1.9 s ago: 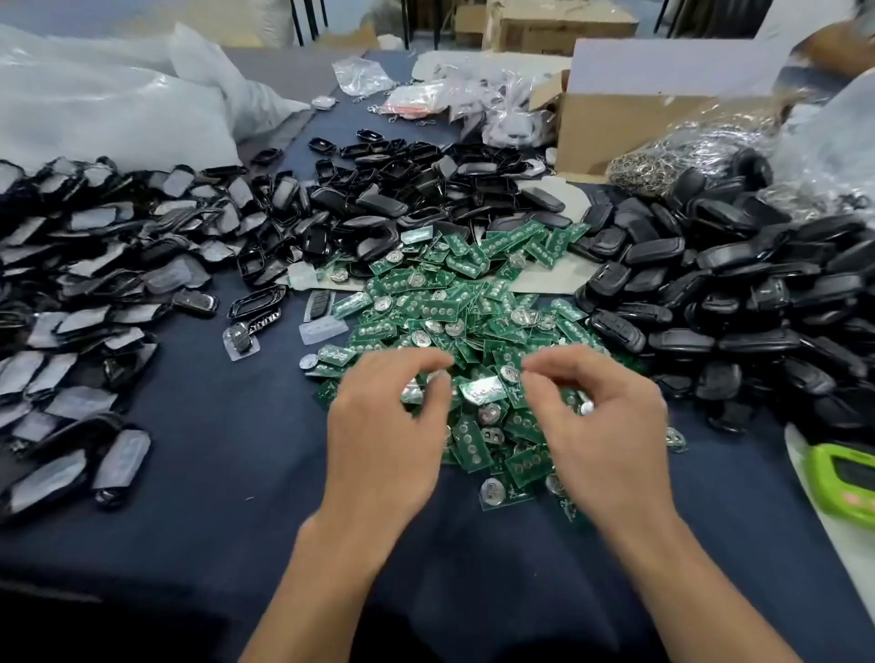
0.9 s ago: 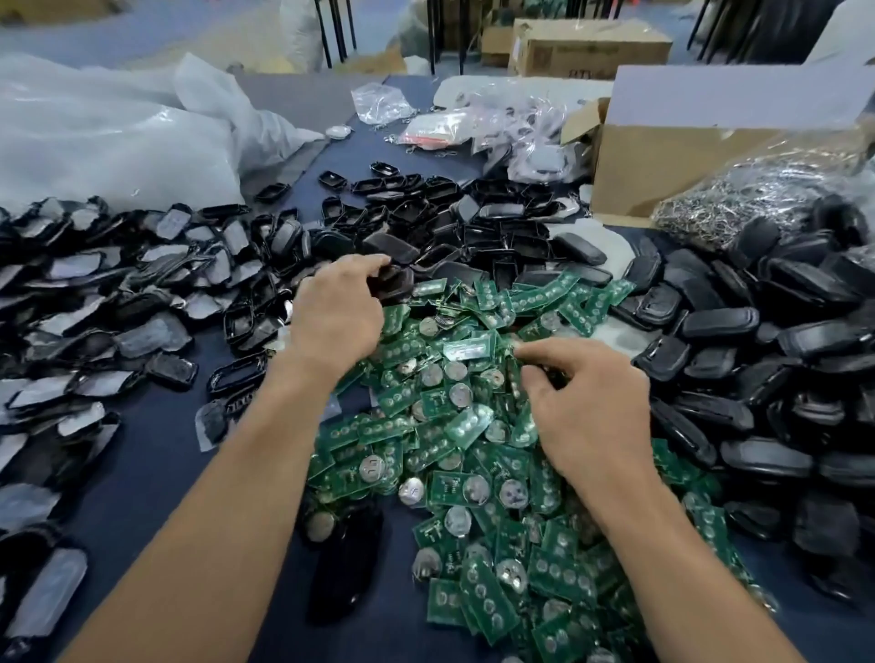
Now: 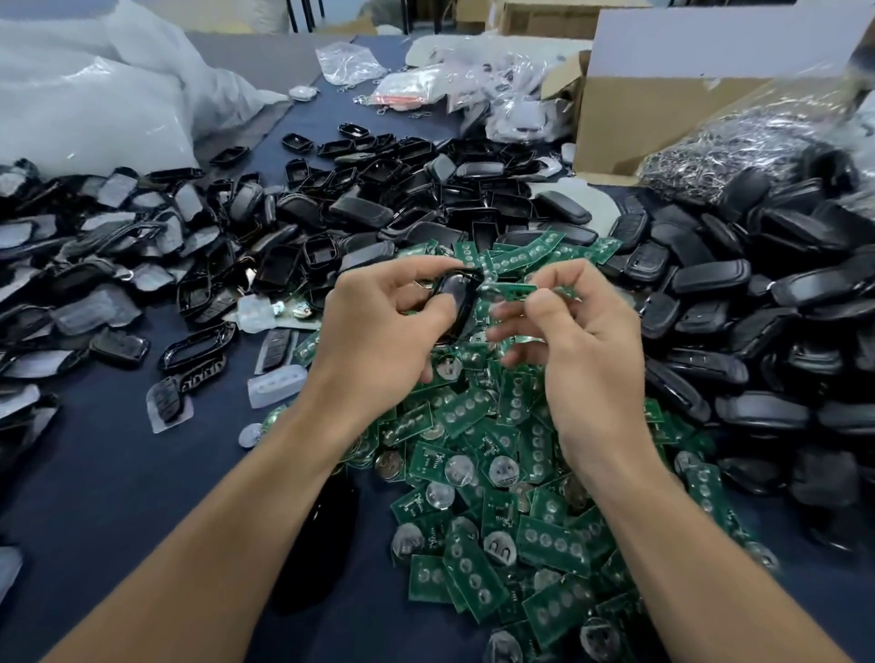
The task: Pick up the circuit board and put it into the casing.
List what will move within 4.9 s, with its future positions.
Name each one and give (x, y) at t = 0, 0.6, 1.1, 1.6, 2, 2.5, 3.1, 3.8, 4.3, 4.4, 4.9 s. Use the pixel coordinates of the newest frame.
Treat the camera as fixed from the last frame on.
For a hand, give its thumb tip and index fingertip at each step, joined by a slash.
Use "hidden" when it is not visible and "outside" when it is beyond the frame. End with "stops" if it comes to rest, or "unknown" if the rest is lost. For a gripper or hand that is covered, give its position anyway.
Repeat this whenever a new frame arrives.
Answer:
black key fob casing: (455, 301) (470, 282) (471, 305) (477, 301) (479, 302) (484, 303) (480, 309) (473, 313) (94, 228) (64, 249) (60, 272)
green circuit board: (510, 290) (511, 289) (494, 304) (490, 313) (493, 311) (488, 317) (488, 321) (477, 329) (95, 223) (64, 242) (56, 268)
left hand: (446, 294)/(454, 255) (449, 306)/(456, 268) (455, 300)/(463, 289) (457, 303)/(468, 295) (457, 305)/(470, 295) (473, 314)/(473, 296) (478, 329)/(473, 304) (473, 329)/(484, 304) (99, 237)/(72, 224) (73, 256)/(47, 243) (70, 285)/(62, 275)
right hand: (534, 293)/(525, 300) (502, 310)/(520, 272) (511, 305)/(514, 272) (497, 308)/(516, 287) (513, 297)/(519, 292) (502, 301)/(511, 307) (500, 304)/(510, 313) (487, 311)/(481, 319) (250, 344)/(235, 295) (212, 328)/(185, 286) (153, 289)/(153, 284)

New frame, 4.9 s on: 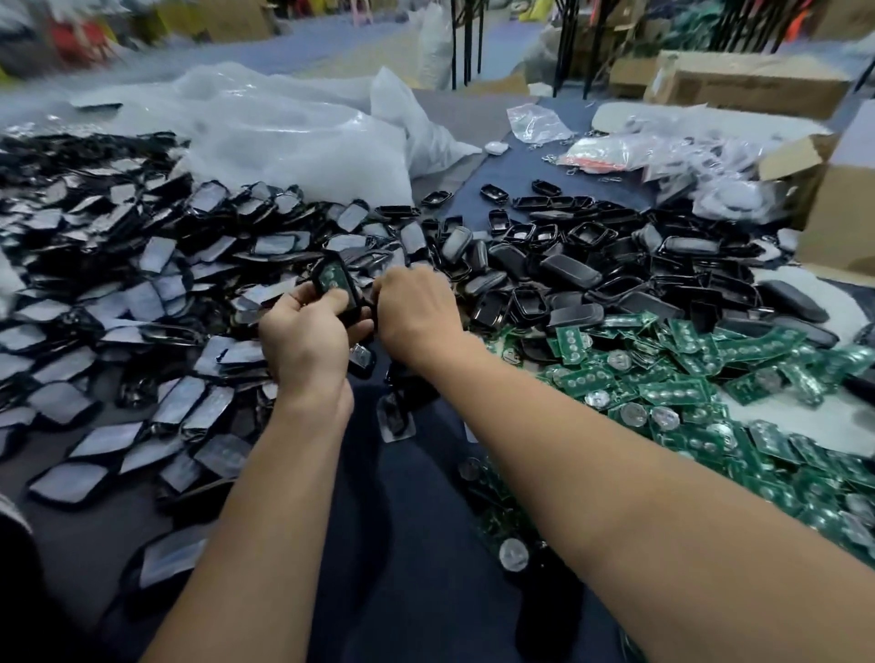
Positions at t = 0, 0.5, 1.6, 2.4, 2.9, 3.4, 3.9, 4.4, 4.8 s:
black key fob casing: (335, 286) (529, 309) (640, 338) (650, 356) (702, 370) (734, 379) (696, 396) (702, 404) (708, 417)
green circuit board: (334, 282) (531, 302) (642, 335) (654, 350) (705, 371) hidden hidden hidden hidden
black key fob cover with button pad: hidden (584, 349) (676, 382) (718, 382) (741, 377) (749, 377) (704, 401) (709, 408) (712, 423)
left hand: (337, 296)/(337, 288) (522, 312)/(528, 302) (659, 372)/(661, 356) (638, 354)/(682, 351) (688, 380)/(725, 350) (702, 442)/(791, 356) (670, 370)/(711, 356) (669, 362)/(704, 356) (711, 386)/(708, 352)
right hand: (382, 309)/(380, 303) (622, 341)/(589, 330) (704, 382)/(734, 416) (685, 396)/(710, 358) (694, 401)/(730, 364) (706, 393)/(732, 346) (684, 428)/(699, 355) (676, 420)/(687, 358) (701, 399)/(716, 381)

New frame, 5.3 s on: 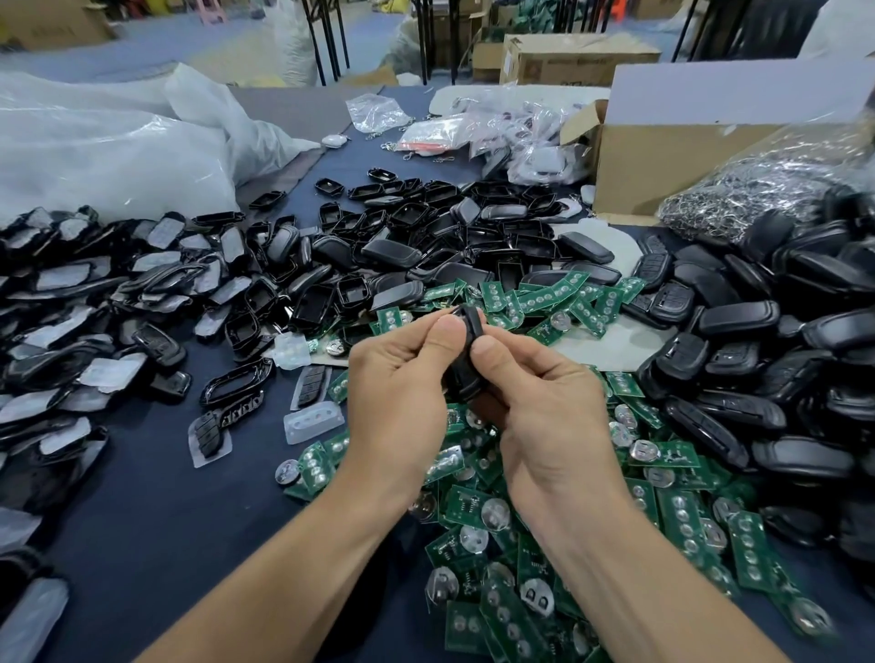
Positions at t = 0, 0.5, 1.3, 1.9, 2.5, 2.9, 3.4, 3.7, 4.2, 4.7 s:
black key fob casing: (463, 354) (480, 338) hidden hidden hidden hidden hidden hidden hidden hidden
black key fob cover with button pad: (469, 354) (480, 335) hidden hidden hidden hidden hidden hidden hidden hidden
black key fob casing: hidden hidden hidden hidden hidden (438, 272) (448, 303) (465, 307) (468, 294) (477, 325)
green circuit board: hidden hidden hidden (532, 319) (523, 314) (531, 318) (520, 312) (517, 317) (513, 313) (518, 320)
left hand: (455, 316)/(489, 313) (421, 291)/(486, 313) (464, 348)/(443, 281) (443, 343)/(453, 331) (446, 272)/(479, 258) (441, 265)/(443, 247) (460, 303)/(467, 288) (476, 301)/(485, 295) (492, 321)/(497, 333) (487, 309)/(500, 310)
right hand: (474, 350)/(468, 333) (489, 344)/(484, 334) (525, 327)/(509, 270) (528, 322)/(515, 350) (529, 311)/(529, 302) (525, 327)/(544, 306) (515, 324)/(505, 289) (519, 326)/(532, 291) (512, 324)/(517, 309) (500, 326)/(521, 286)

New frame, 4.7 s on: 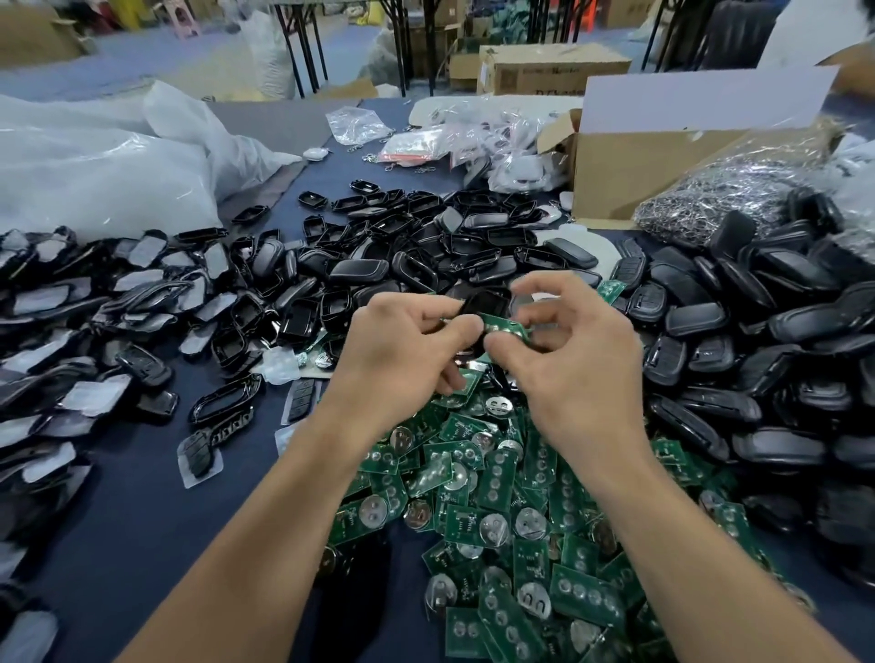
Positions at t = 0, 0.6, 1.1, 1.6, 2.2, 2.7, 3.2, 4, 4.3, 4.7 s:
black key fob casing: (462, 332) (490, 324) (490, 329) (492, 326) (490, 315) (285, 253) (80, 258) (245, 266) (393, 321) (442, 321)
green circuit board: (502, 327) (498, 331) (498, 339) (495, 335) (494, 318) (286, 244) (76, 252) (242, 254) (394, 317) (447, 319)
black key fob cover with button pad: hidden hidden hidden hidden hidden hidden hidden (303, 332) (438, 341) (452, 350)
left hand: (472, 317)/(484, 317) (467, 339)/(485, 316) (465, 341)/(485, 319) (476, 344)/(478, 320) (490, 339)/(500, 319) (301, 258)/(289, 238) (113, 262)/(95, 256) (260, 270)/(248, 263) (396, 321)/(388, 299) (437, 336)/(460, 332)
right hand: (484, 333)/(503, 294) (508, 322)/(516, 301) (512, 327)/(510, 319) (494, 323)/(517, 329) (497, 333)/(494, 312) (405, 354)/(386, 327) (149, 329)/(157, 307) (339, 310)/(303, 300) (474, 330)/(455, 304) (490, 335)/(478, 296)

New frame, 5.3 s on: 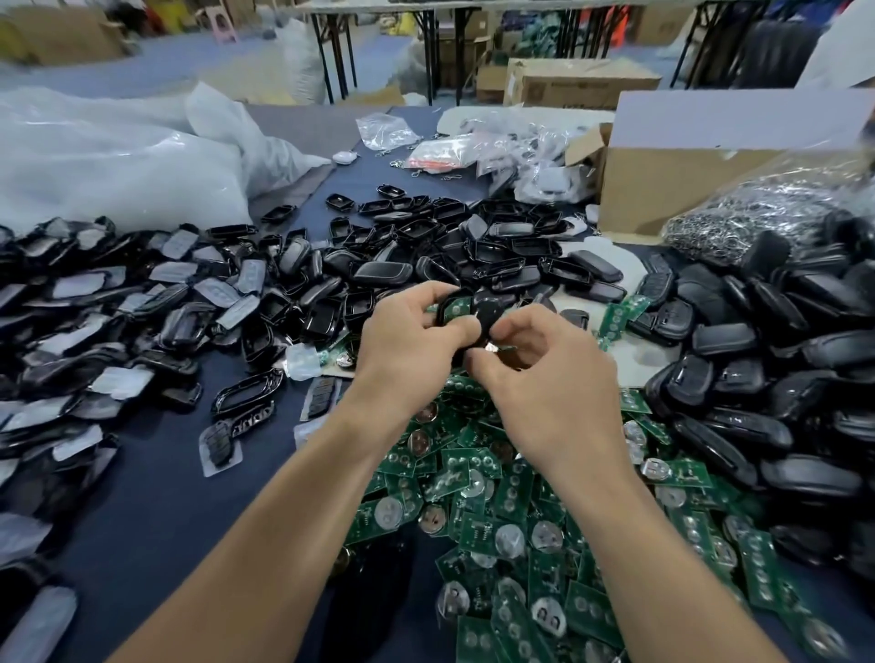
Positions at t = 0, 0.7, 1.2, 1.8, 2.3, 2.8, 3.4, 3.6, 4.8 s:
black key fob casing: (457, 313) (438, 319) (438, 326) (473, 346) (480, 344) (474, 337) (478, 337) (485, 338) (481, 321)
green circuit board: (457, 310) (441, 321) (438, 330) (473, 343) hidden hidden hidden hidden hidden
black key fob cover with button pad: (488, 317) (521, 313) (507, 335) (502, 332) (496, 343) (482, 339) (482, 339) (489, 341) (485, 322)
left hand: (477, 326)/(474, 305) (429, 296)/(462, 292) (428, 314)/(464, 313) (466, 344)/(488, 313) (469, 345)/(493, 316) (474, 347)/(483, 313) (468, 328)/(487, 316) (464, 318)/(482, 303) (500, 331)/(513, 295)
right hand: (466, 350)/(487, 338) (517, 337)/(506, 302) (514, 335)/(498, 328) (507, 335)/(485, 341) (492, 345)/(476, 352) (483, 349)/(476, 309) (492, 342)/(487, 316) (498, 339)/(495, 327) (491, 341)/(491, 315)

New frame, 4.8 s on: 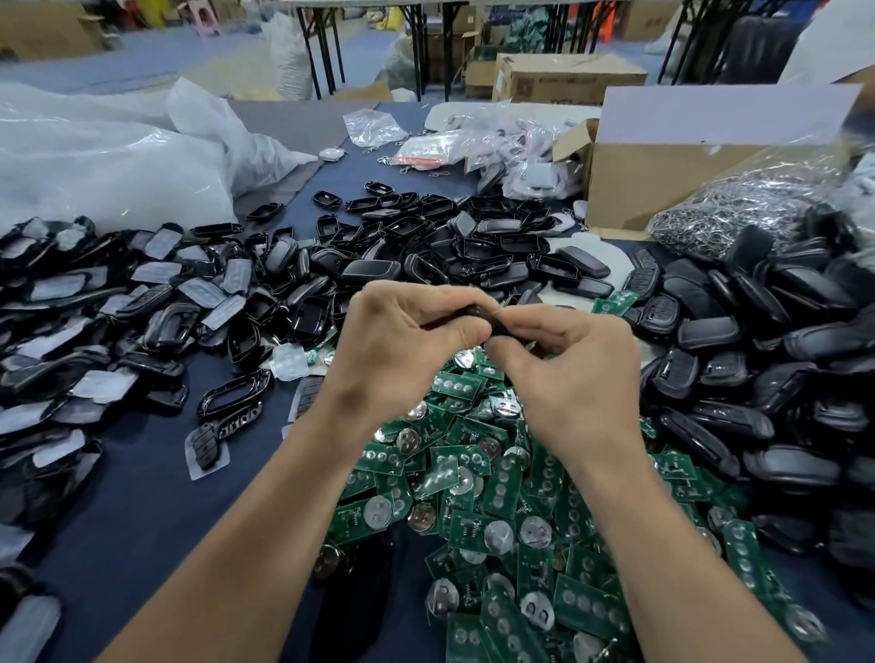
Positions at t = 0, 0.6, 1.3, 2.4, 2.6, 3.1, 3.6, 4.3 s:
green circuit board: hidden hidden hidden (570, 339) (627, 328) (582, 310) (525, 287) (500, 314)
black key fob casing: hidden hidden hidden hidden hidden hidden (500, 312) (469, 332)
left hand: (488, 328)/(501, 292) (470, 282)/(504, 299) (417, 275)/(453, 286) (432, 301)/(455, 292) (432, 300)/(455, 291) (425, 293)/(449, 286) (488, 306)/(497, 290) (442, 309)/(445, 292)
right hand: (479, 338)/(479, 313) (475, 335)/(476, 319) (614, 307)/(620, 268) (583, 343)/(588, 332) (640, 328)/(641, 330) (525, 322)/(531, 319) (514, 302)/(528, 304) (507, 327)/(515, 321)

